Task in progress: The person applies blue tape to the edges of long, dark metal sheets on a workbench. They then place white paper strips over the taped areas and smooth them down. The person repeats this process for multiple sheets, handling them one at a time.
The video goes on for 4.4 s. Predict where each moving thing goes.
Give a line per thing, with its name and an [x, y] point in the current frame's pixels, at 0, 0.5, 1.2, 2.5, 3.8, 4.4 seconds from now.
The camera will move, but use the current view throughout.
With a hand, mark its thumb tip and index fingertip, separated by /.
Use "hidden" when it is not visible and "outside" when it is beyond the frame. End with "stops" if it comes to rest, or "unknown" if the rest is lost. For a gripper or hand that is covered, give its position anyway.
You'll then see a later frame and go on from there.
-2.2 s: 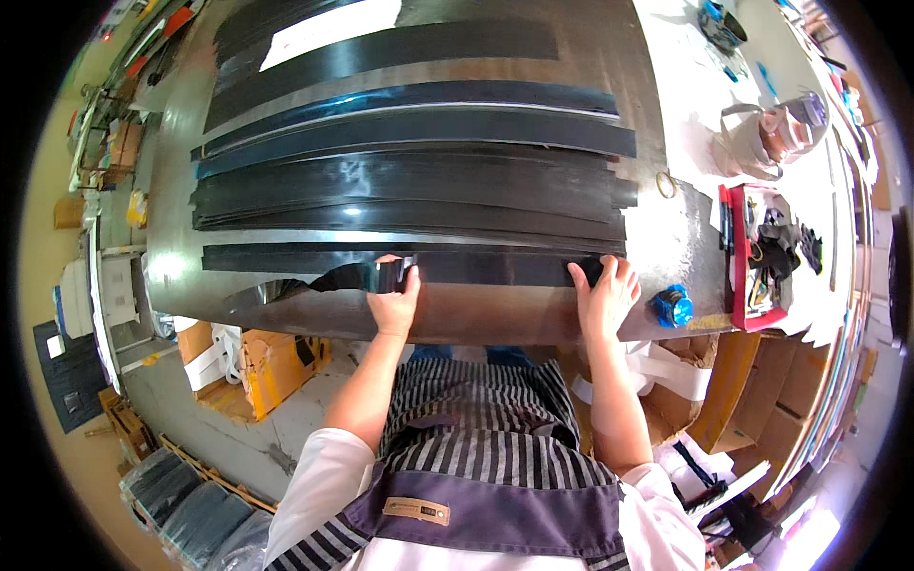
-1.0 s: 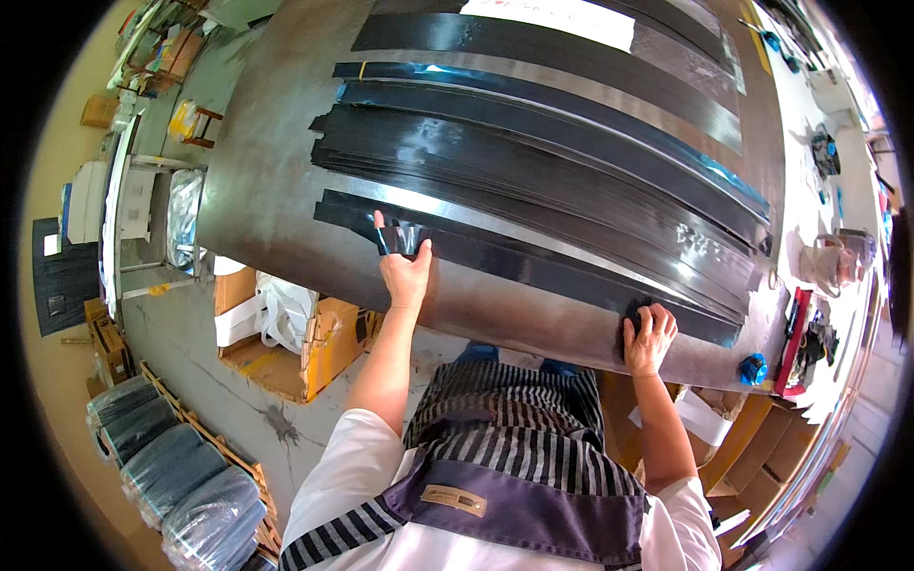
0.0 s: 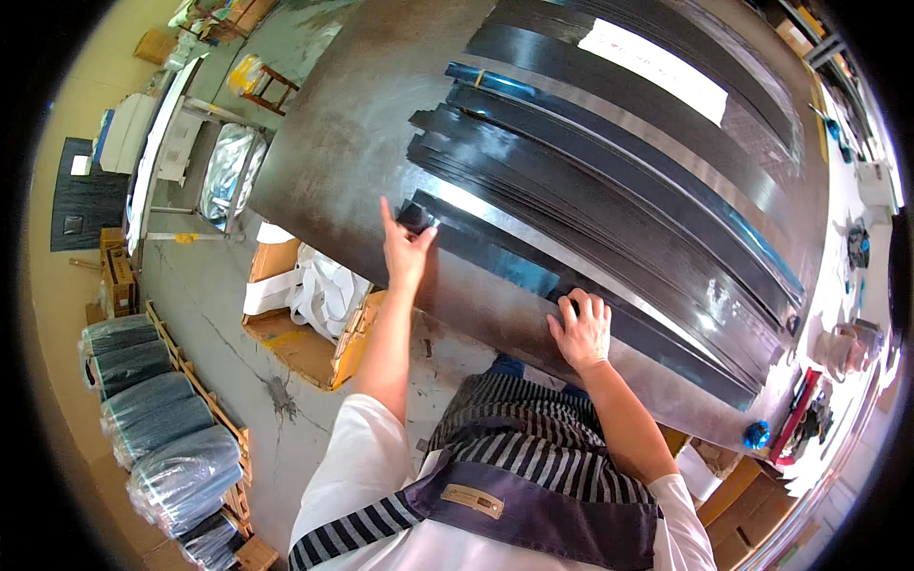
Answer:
long black strip: [560, 287] [552, 282] [562, 283] [761, 396] stops
long black strip: hidden hidden hidden [684, 295] [636, 280] [656, 272]
left hand: [436, 231]/[384, 197] [410, 212]/[367, 178] [449, 227]/[405, 186] [660, 333]/[670, 313] [692, 338]/[706, 309] [713, 330]/[708, 334]
right hand: [552, 319]/[562, 301] [555, 319]/[563, 302] [553, 319]/[562, 301] [741, 372]/[755, 365] [756, 356]/[762, 355] [785, 375]/[788, 370]

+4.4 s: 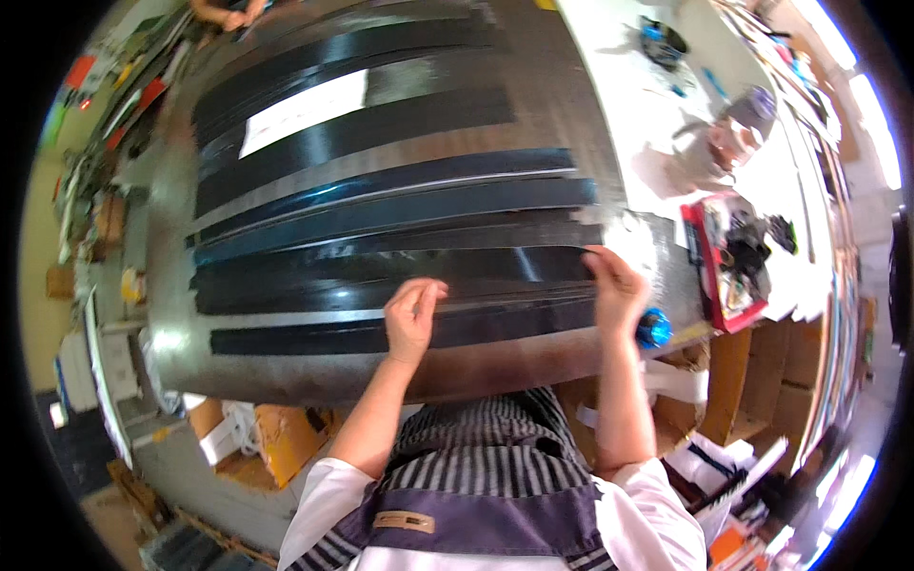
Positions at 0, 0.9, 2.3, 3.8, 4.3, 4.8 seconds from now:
long black strip: [400, 266] [397, 342] [393, 315] stops
long black strip with backing: hidden hidden [355, 226] [427, 375] [436, 371] [438, 371]
left hand: [435, 287]/[447, 292] [262, 349]/[244, 357] [412, 266]/[461, 251] [557, 378]/[572, 368] [559, 365]/[577, 358] [561, 366]/[579, 357]
right hand: [592, 258]/[592, 250] [602, 312]/[610, 314] [642, 233]/[644, 202] [587, 358]/[598, 338] [585, 371]/[586, 359] [586, 362]/[589, 353]

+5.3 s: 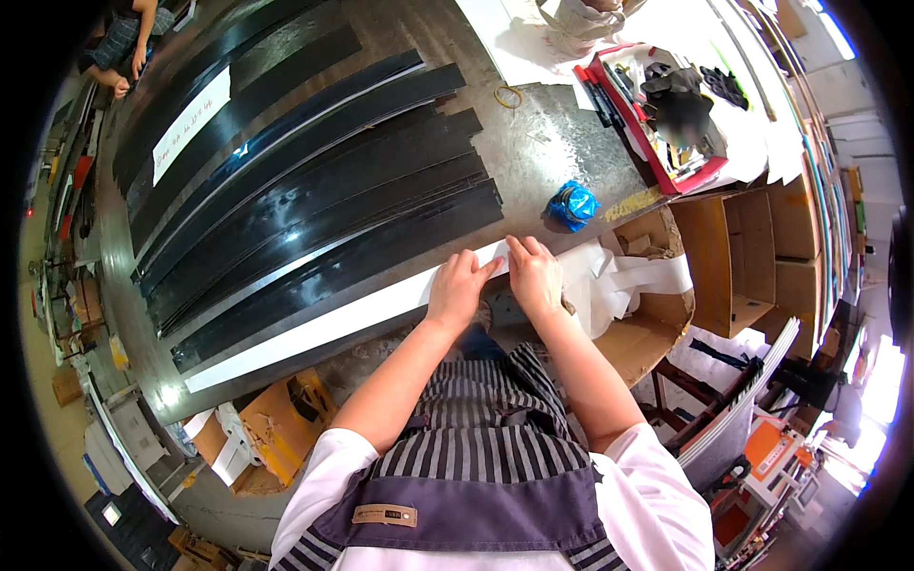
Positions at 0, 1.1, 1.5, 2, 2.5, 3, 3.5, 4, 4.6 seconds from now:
white backing paper strip: [347, 320] [348, 319] [347, 321] [346, 320] [343, 321] [340, 322] [319, 331] [294, 349] [259, 363]
blue tape-wrapped weight: [573, 206] [573, 206] [573, 206] [566, 205] [500, 254] stops
left hand: [480, 278]/[501, 261] [485, 276]/[494, 262] [488, 267]/[488, 260] [460, 292]/[468, 281] [463, 289]/[468, 278] [434, 292]/[437, 282] [308, 341]/[308, 329] [293, 347]/[298, 336] [257, 364]/[258, 352]
right hand: [513, 260]/[515, 261] [511, 252]/[520, 250] [510, 243]/[523, 244] [564, 216]/[583, 186] [493, 273]/[504, 231] [466, 331]/[455, 318] [391, 435]/[382, 411] [315, 388]/[320, 387] [263, 369]/[261, 353]

